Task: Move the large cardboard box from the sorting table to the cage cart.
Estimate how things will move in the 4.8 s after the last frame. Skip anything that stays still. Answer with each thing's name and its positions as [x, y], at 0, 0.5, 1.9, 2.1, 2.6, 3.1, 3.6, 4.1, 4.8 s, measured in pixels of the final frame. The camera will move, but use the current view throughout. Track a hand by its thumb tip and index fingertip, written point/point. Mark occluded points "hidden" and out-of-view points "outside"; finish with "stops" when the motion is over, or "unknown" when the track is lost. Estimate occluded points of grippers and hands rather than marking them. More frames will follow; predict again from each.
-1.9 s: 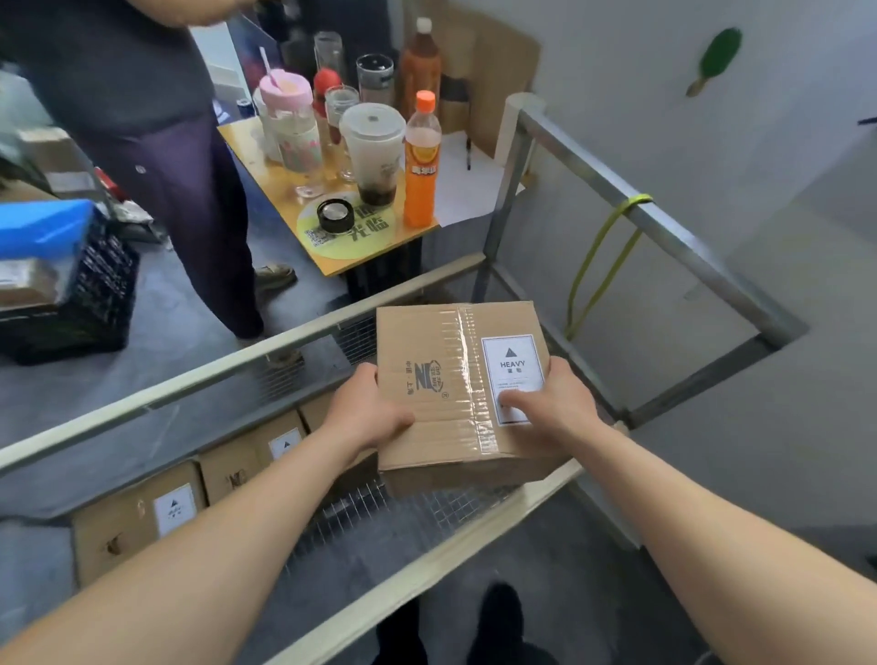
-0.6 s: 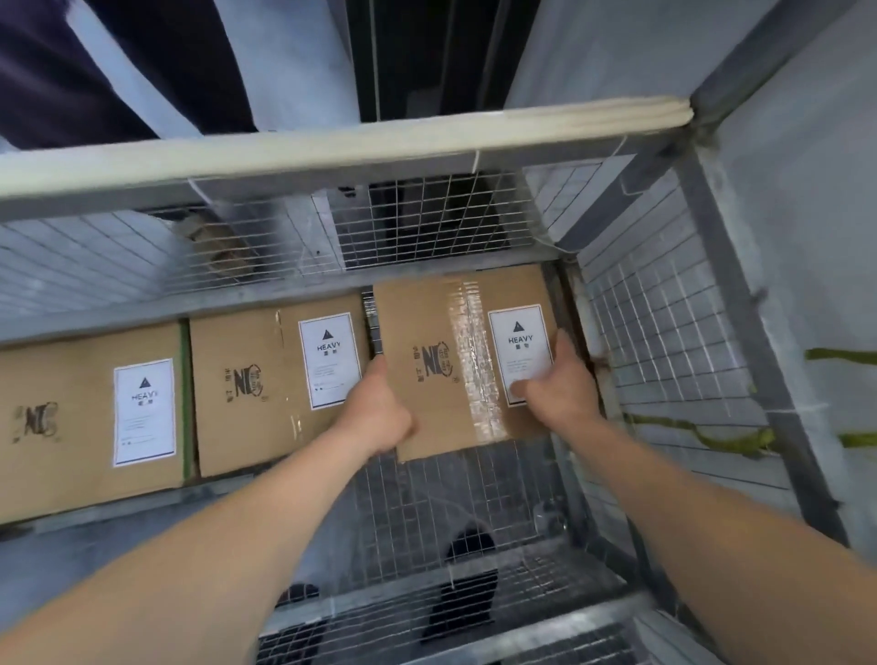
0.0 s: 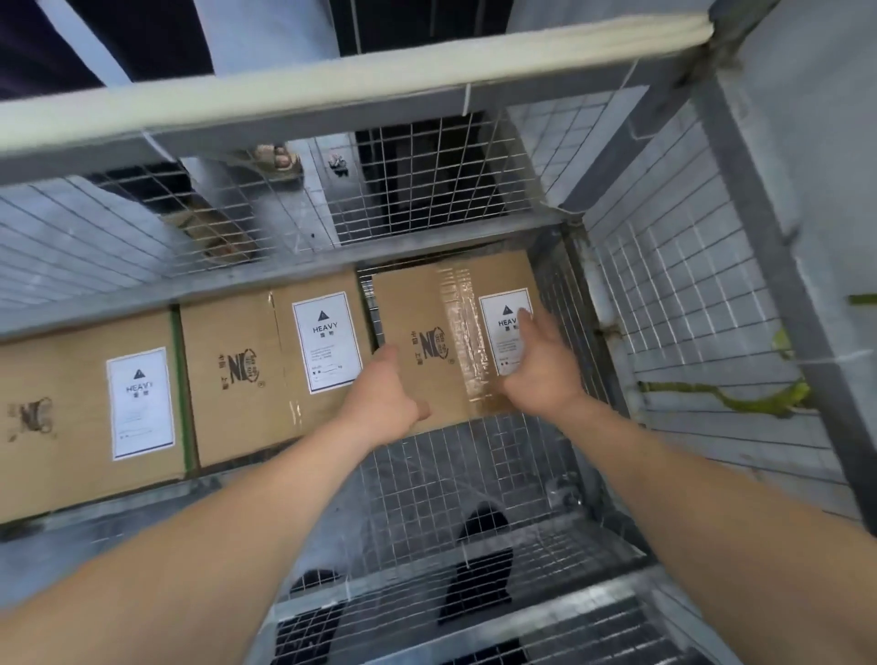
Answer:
left hand: [430, 410]/[401, 350] [373, 509]/[329, 364] unknown
right hand: [500, 381]/[523, 310] [516, 477]/[585, 376] unknown

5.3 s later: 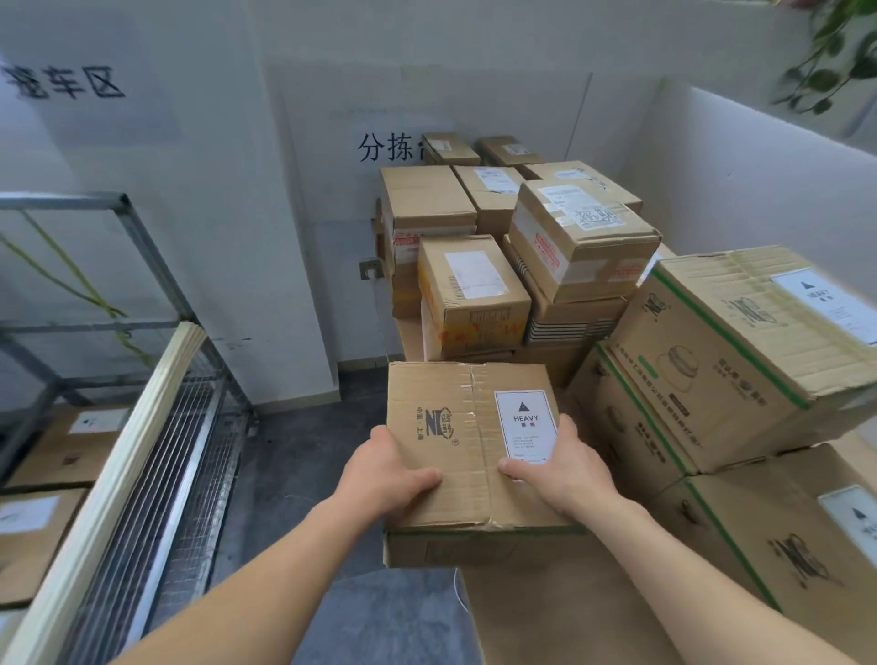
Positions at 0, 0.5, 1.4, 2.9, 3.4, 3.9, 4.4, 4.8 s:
cardboard box with HEAVY label: [474, 450] [264, 427] outside outside outside outside outside outside
left hand: [436, 470]/[395, 444] [211, 454]/[152, 434] outside outside outside outside outside outside
right hand: [499, 463]/[553, 422] [293, 427]/[353, 390] outside outside outside outside outside outside

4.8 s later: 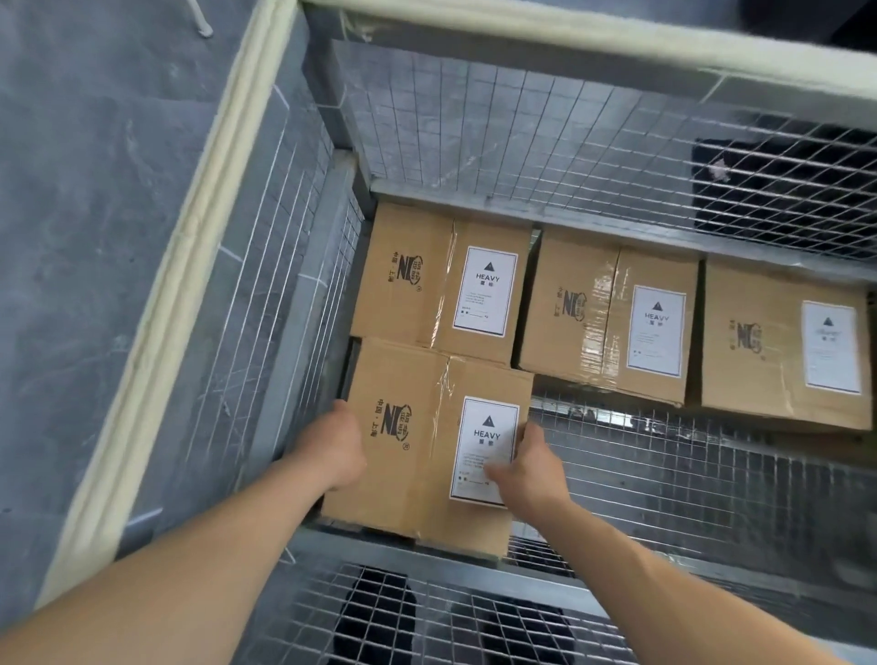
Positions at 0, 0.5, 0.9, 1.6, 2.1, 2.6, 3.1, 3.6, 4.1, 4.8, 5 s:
cardboard box with HEAVY label: [429, 443] [422, 445] [494, 515] stops
left hand: [350, 453]/[336, 409] [399, 454]/[371, 391] [651, 436]/[588, 318] unknown
right hand: [495, 465]/[511, 441] [500, 453]/[513, 435] [720, 414]/[766, 416] unknown

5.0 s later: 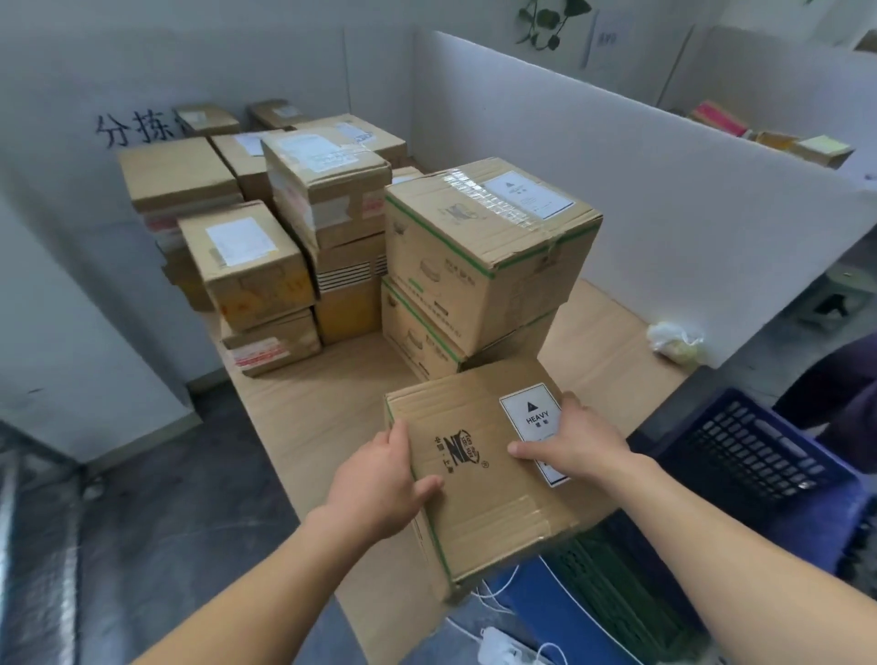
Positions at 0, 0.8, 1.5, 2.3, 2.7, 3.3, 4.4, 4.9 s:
cardboard box with HEAVY label: [491, 466] [39, 545] outside outside outside outside outside outside
left hand: [443, 470]/[408, 423] outside outside outside outside outside outside outside
right hand: [505, 448]/[553, 411] [115, 522]/[179, 466] outside outside outside outside outside outside

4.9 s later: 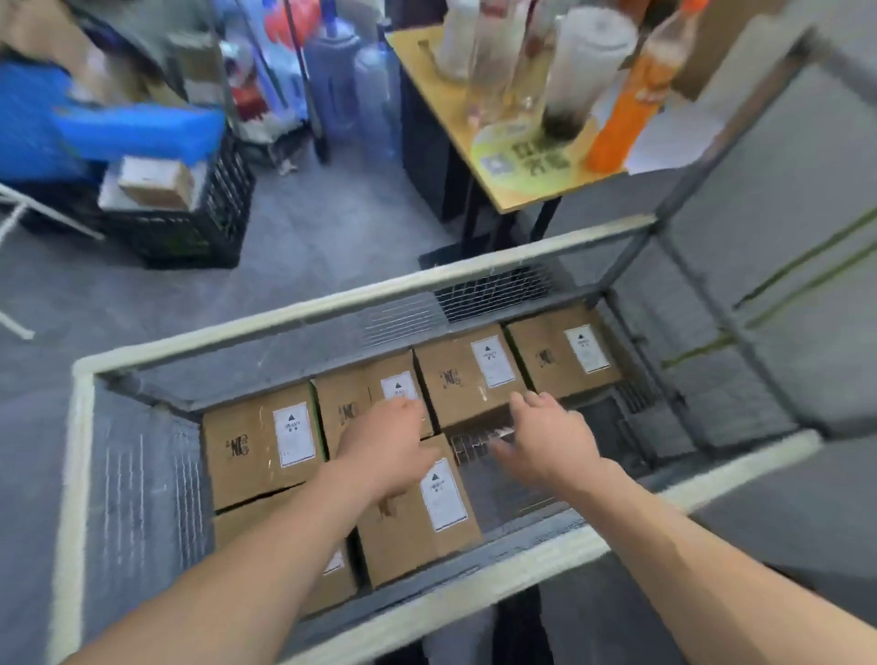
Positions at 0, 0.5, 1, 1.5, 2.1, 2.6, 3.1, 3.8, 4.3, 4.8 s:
left hand: [434, 442]/[419, 416] outside/[800, 400] unknown
right hand: [489, 434]/[511, 413] outside unknown

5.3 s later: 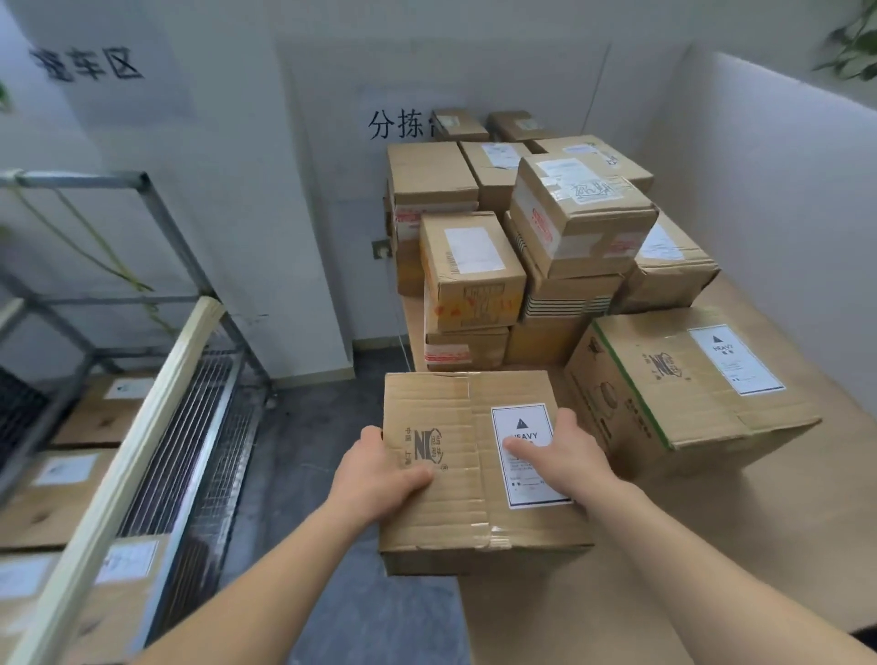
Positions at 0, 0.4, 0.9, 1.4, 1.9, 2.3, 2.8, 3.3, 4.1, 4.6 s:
cardboard box with HEAVY label: [480, 462] [386, 447] [126, 369] outside outside outside [15, 433] [104, 462] [149, 485] [46, 450]
left hand: [432, 466]/[391, 444] [335, 459]/[301, 444] [60, 393]/[26, 378] outside outside outside [10, 473]/outside [107, 495]/[83, 507] [141, 515]/[123, 535] [12, 454]/outside
right hand: [505, 438]/[547, 425] [437, 452]/[449, 434] [181, 357]/[218, 330] outside outside outside [34, 408]/[38, 393] [117, 439]/[117, 426] [174, 454]/[163, 450] [47, 427]/[49, 419]

